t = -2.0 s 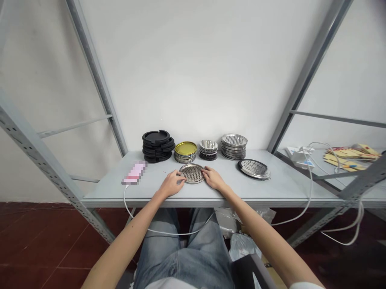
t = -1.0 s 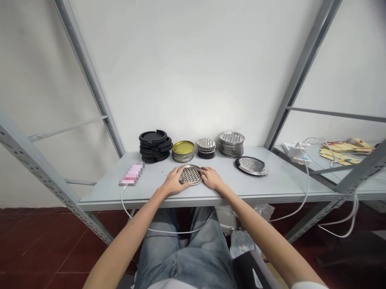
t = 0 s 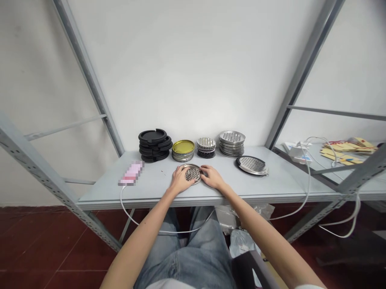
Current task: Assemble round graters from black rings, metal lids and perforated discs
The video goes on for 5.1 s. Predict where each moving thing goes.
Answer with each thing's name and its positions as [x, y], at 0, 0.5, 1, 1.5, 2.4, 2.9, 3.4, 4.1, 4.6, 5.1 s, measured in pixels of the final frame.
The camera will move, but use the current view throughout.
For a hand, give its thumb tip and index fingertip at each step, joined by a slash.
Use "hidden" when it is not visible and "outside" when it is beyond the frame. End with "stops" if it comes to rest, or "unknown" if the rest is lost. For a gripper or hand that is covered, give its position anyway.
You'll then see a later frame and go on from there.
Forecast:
right hand: [201, 175]/[198, 170] [200, 175]/[197, 171] [200, 173]/[198, 171] [198, 167]/[196, 166] [202, 174]/[199, 174] [203, 175]/[200, 177] [201, 169]/[197, 168] [199, 165]/[197, 170] stops

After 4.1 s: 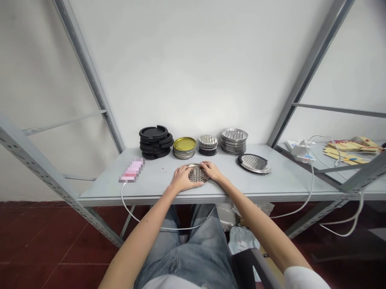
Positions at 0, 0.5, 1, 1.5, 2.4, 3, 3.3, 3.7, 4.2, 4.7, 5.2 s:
left hand: [202, 185]/[194, 169] [203, 185]/[194, 170] [202, 185]/[194, 168] [202, 185]/[194, 167] [201, 182]/[193, 165] [197, 176]/[189, 165] [192, 172]/[188, 170] stops
right hand: [200, 163]/[198, 168] [200, 164]/[198, 171] [201, 163]/[198, 170] [200, 163]/[198, 170] [201, 164]/[200, 171] [204, 161]/[202, 169] [206, 161]/[203, 168] [205, 162]/[204, 167] [206, 160]/[203, 158] [192, 152]/[187, 149] [188, 150]/[188, 151]

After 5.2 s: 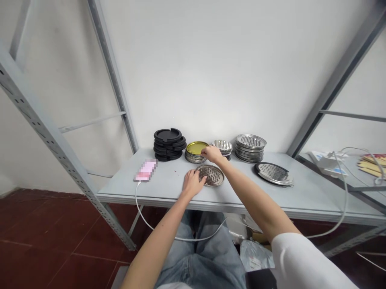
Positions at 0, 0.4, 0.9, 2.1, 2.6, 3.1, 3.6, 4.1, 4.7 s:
perforated steel lid: [251, 141] [251, 141] [251, 141] [250, 140] [250, 138] [215, 158] [212, 166] [211, 172] [209, 174]
left hand: [205, 177]/[200, 173] [206, 178]/[201, 171] [205, 177]/[200, 172] [208, 179]/[203, 172] [207, 179]/[202, 172] [208, 176]/[192, 159] [212, 184]/[195, 160] [214, 185]/[201, 168] [215, 186]/[200, 169]
right hand: [202, 154]/[202, 154] [202, 153]/[200, 150] [245, 145]/[244, 141] [254, 143]/[253, 145] [255, 139]/[254, 141] [233, 159]/[232, 158] [227, 167]/[225, 163] [222, 170]/[221, 169] [220, 173]/[219, 173]

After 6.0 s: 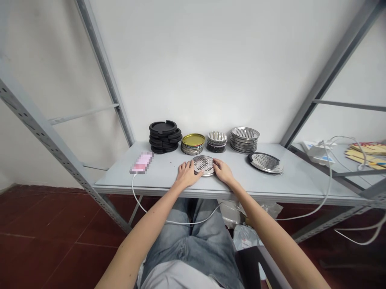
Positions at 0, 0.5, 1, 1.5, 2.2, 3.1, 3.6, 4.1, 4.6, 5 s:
left hand: [203, 171]/[194, 160] [198, 170]/[197, 161] [205, 176]/[200, 164] [201, 169]/[197, 160] [197, 167]/[197, 159] [197, 169]/[198, 161] [198, 169]/[198, 161] [200, 170]/[200, 163] [197, 167]/[198, 160] [198, 171]/[201, 166]

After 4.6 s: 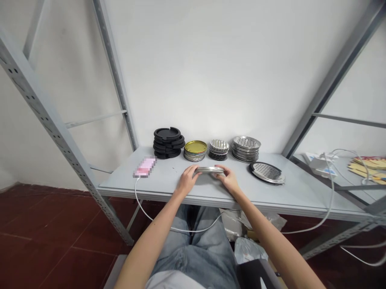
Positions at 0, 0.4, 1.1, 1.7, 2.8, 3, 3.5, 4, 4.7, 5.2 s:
perforated steel lid: [209, 169] [204, 170] [205, 171] [205, 170] [216, 166] stops
black plastic ring holder: [167, 133] [167, 133] [167, 133] [167, 133] [167, 133] [167, 133] [167, 133] [167, 133] [166, 133] [181, 134]
left hand: [200, 173]/[201, 167] [201, 178]/[203, 173] [200, 177]/[203, 171] [199, 176]/[203, 170] [198, 176]/[199, 170] [195, 174]/[196, 170] [169, 141]/[166, 135] [162, 141]/[162, 134] [166, 140]/[163, 135] [165, 138]/[163, 133]
right hand: [215, 174]/[216, 167] [214, 175]/[209, 171] [213, 178]/[207, 170] [212, 177]/[208, 169] [220, 174]/[217, 169] [221, 174]/[219, 168] [221, 175]/[218, 170] [219, 177]/[214, 167] [175, 140]/[173, 137] [193, 140]/[189, 137]

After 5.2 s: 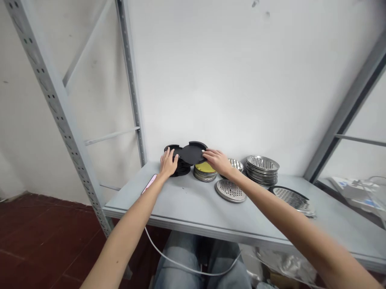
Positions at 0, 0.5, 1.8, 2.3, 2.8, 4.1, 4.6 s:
perforated steel lid: [231, 190] [231, 190] [232, 192] [233, 189] [226, 193] [218, 195] [219, 197]
black plastic ring holder: [194, 153] [209, 193] [204, 199] [201, 193] [206, 195] [212, 197] [211, 198]
left hand: [177, 155]/[174, 150] [189, 193]/[191, 180] [198, 206]/[201, 197] [200, 206]/[200, 198] [205, 207]/[208, 200] [207, 209]/[203, 185] [208, 210]/[208, 194]
right hand: [206, 160]/[201, 156] [228, 198]/[220, 194] [234, 203]/[236, 190] [239, 198]/[237, 189] [235, 206]/[232, 194] [231, 207]/[228, 191] [230, 209]/[226, 194]

